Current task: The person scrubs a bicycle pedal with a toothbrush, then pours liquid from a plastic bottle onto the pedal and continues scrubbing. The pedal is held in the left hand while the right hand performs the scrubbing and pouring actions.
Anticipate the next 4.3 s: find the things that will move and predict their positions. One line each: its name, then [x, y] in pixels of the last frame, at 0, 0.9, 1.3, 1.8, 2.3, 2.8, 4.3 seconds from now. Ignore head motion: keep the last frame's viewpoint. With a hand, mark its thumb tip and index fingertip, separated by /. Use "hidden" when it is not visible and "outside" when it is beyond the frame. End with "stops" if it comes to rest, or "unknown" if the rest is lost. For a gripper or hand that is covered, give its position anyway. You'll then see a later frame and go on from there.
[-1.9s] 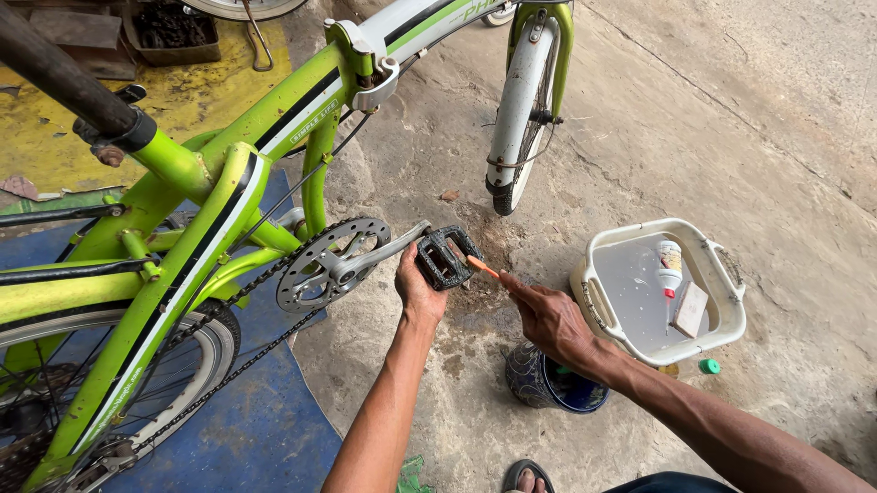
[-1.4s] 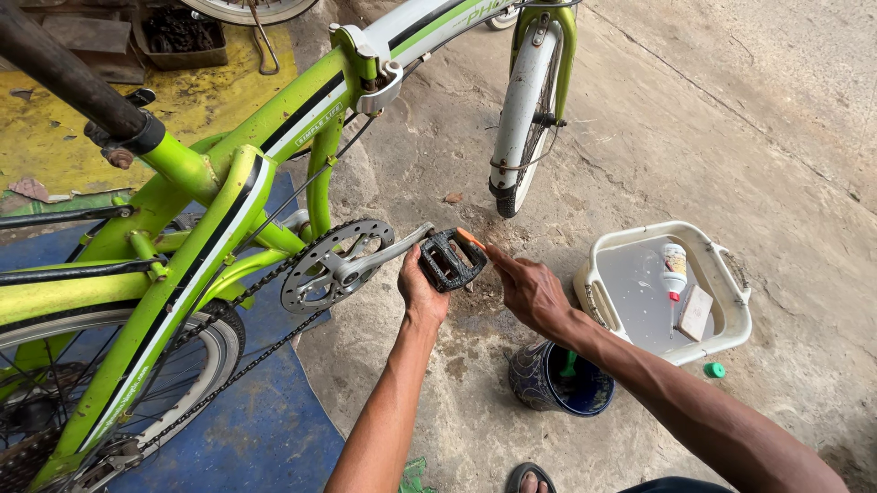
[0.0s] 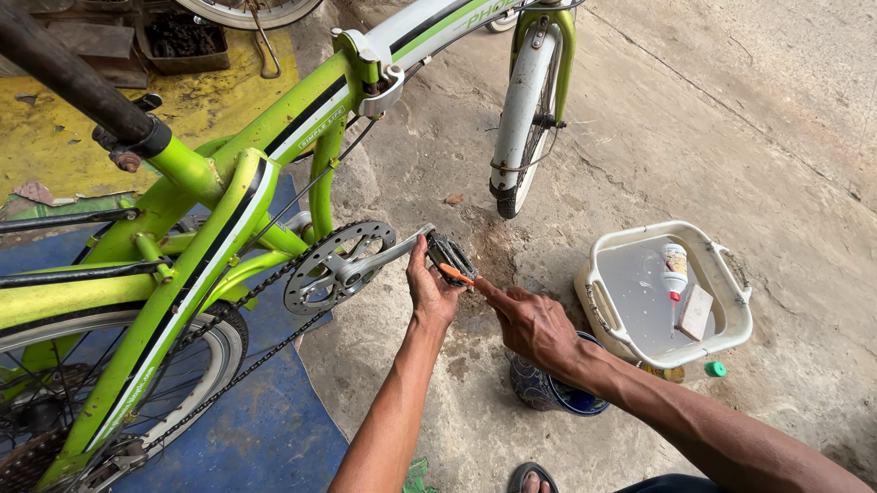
orange toothbrush: [460, 277] [444, 255] [441, 249] [456, 274] [469, 293] [467, 291] [462, 235]
right hand: [498, 302]/[476, 272] [488, 284]/[460, 260] [480, 277]/[455, 252] [497, 301]/[474, 273] [505, 288]/[479, 278] [490, 278]/[472, 276] [482, 249]/[470, 240]

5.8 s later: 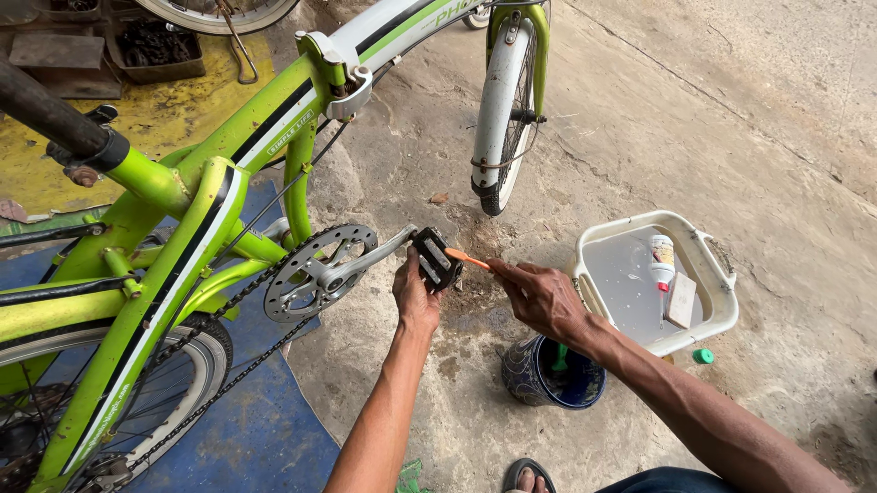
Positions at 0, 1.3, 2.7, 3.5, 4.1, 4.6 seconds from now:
orange toothbrush: [471, 260] [454, 284] [581, 372] stops
black bicycle pedal on crank: [436, 259] [437, 259] [402, 269] stops
left hand: [410, 245]/[421, 244] [388, 248]/[421, 239] [388, 260]/[388, 255] stops
right hand: [502, 276]/[488, 259] [485, 296]/[471, 281] [619, 295]/[641, 263] [587, 293]/[608, 259] [588, 313]/[596, 281] [588, 305]/[599, 295]

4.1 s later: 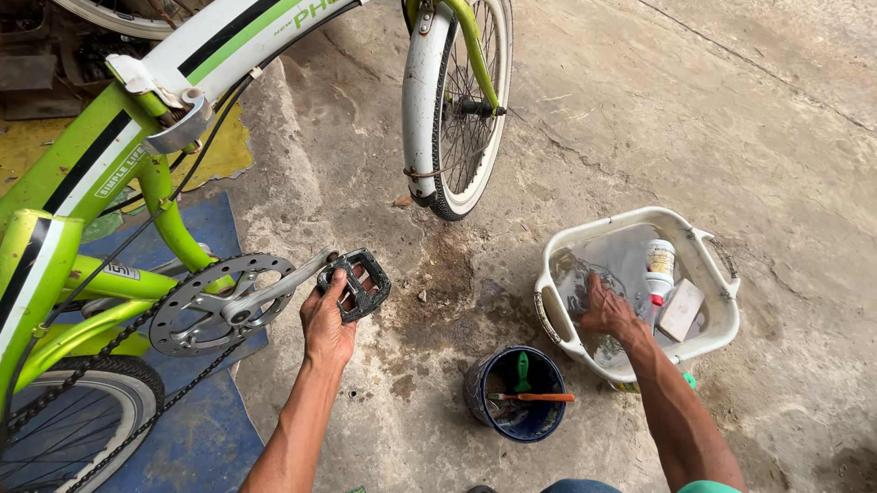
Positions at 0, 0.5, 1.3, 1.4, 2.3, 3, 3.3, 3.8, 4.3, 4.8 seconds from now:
black bicycle pedal on crank: [355, 285] [357, 280] [358, 277] [358, 276] [378, 272] [397, 264] stops
clear plastic cup: hidden hidden [621, 305] [620, 302] [544, 288] [430, 255] [448, 247] [434, 235] [458, 253] [434, 281]
left hand: [341, 276]/[341, 262] [342, 271]/[343, 261] [344, 268]/[345, 259] [343, 267]/[344, 258] [369, 269]/[362, 257] [375, 252]/[393, 267] [382, 254]/[382, 246] [362, 248]/[388, 240] [361, 255]/[375, 249] [363, 267]/[370, 258]
right hand: [572, 319]/[583, 283] [567, 313]/[586, 299] [592, 321]/[619, 279] [593, 320]/[615, 281] [526, 318]/[541, 272] [427, 283]/[442, 237] [443, 275]/[456, 231] [435, 261]/[445, 215] [454, 278]/[468, 235] [444, 303]/[443, 253]

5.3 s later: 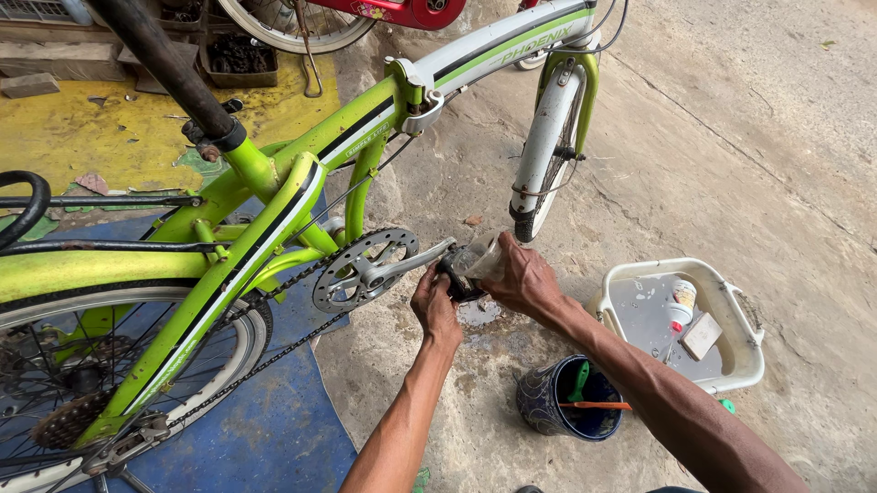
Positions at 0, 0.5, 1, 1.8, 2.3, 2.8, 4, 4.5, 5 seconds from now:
clear plastic cup: [482, 262] [506, 279] [599, 271] [673, 341] [532, 298] [488, 268] [508, 286] [510, 251] [481, 271]
left hand: [444, 271]/[441, 260] [443, 269]/[452, 273] [464, 268]/[464, 269] [466, 282]/[413, 275] [446, 270]/[444, 272] [435, 270]/[438, 259] [470, 276]/[459, 270] [425, 265]/[437, 260] [445, 265]/[449, 262]
right hand: [485, 276]/[493, 243] [507, 303]/[514, 260] [572, 291]/[599, 260] [634, 345]/[658, 325] [522, 325]/[535, 285] [493, 295]/[503, 263] [510, 310]/[522, 276] [514, 273]/[526, 241] [496, 289]/[498, 255]

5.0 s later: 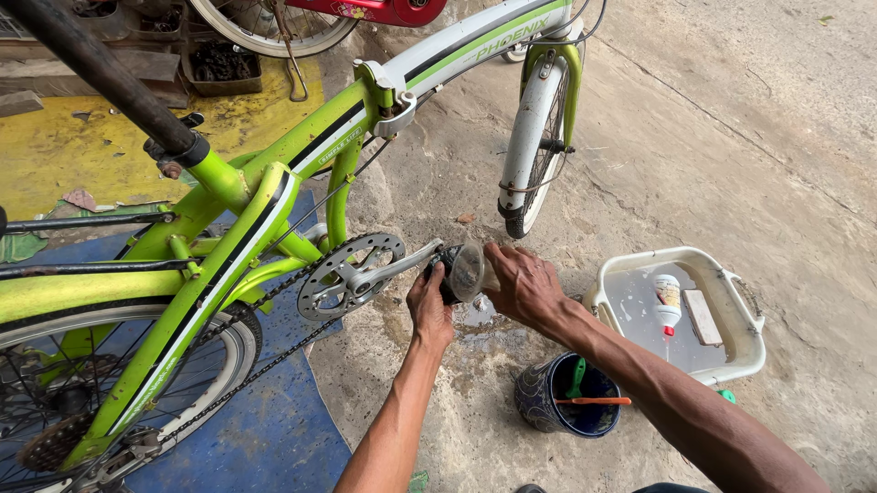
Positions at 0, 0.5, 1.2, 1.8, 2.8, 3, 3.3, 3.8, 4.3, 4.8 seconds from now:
black bicycle pedal on crank: [452, 273] [454, 270] [448, 267] [435, 272] [443, 269] [445, 270] [445, 270] [444, 268] [439, 245] [352, 287]
clear plastic cup: [470, 271] [491, 247] [629, 293] [633, 318] [637, 290] stops
left hand: [438, 265]/[442, 262] [458, 274]/[447, 269] [443, 284]/[423, 272] [426, 294]/[421, 294] [410, 308]/[412, 306] [420, 311]/[422, 309] [425, 311]/[429, 309] [423, 308]/[428, 307] [433, 313]/[437, 314] [459, 314]/[460, 312]
right hand: [489, 288]/[490, 253] [517, 256]/[501, 229] [599, 295]/[640, 276] [619, 328]/[618, 330] [488, 285]/[471, 331] [475, 292]/[491, 286] [456, 309]/[481, 260] [446, 292]/[460, 279] [437, 263]/[453, 265] [357, 318]/[378, 309]

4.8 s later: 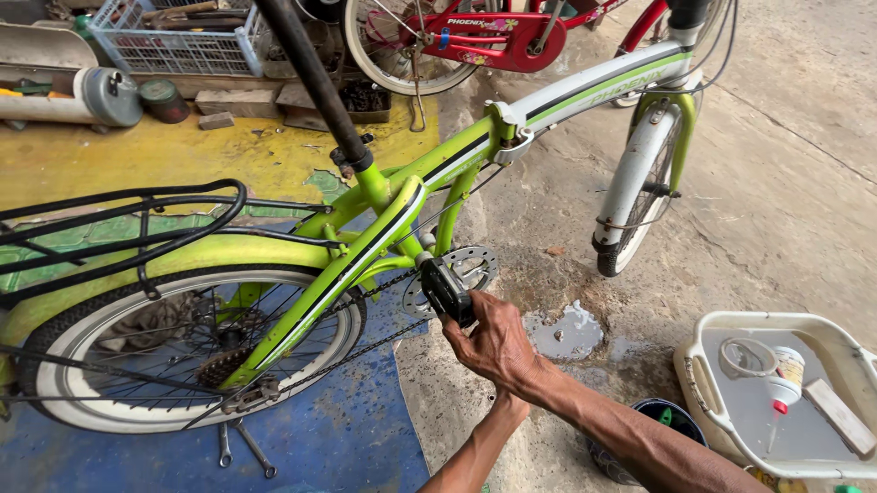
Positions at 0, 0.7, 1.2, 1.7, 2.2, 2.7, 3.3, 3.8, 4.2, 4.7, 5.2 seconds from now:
black bicycle pedal on crank: [447, 292] [433, 373] [537, 314] [519, 267] [423, 329] [444, 373] [549, 293] [499, 273] [402, 340] [429, 371] [415, 374]
left hand: [537, 341]/[538, 340] [546, 422]/[538, 414] [536, 414]/[537, 414] [555, 407]/[550, 409] [569, 399]/[555, 396] [525, 423]/[537, 419] [545, 430]/[548, 418] [547, 426]/[550, 416] [559, 423]/[543, 413] [539, 423]/[526, 410] [598, 429]/[576, 427]
right hand: [447, 320]/[467, 316] [425, 387]/[440, 384] [527, 322]/[537, 319] [523, 284]/[526, 286] [425, 345]/[425, 345] [433, 377]/[436, 379] [544, 302]/[543, 302] [502, 294]/[503, 294] [401, 362]/[407, 353] [427, 382]/[449, 371] [673, 394]/[676, 398]

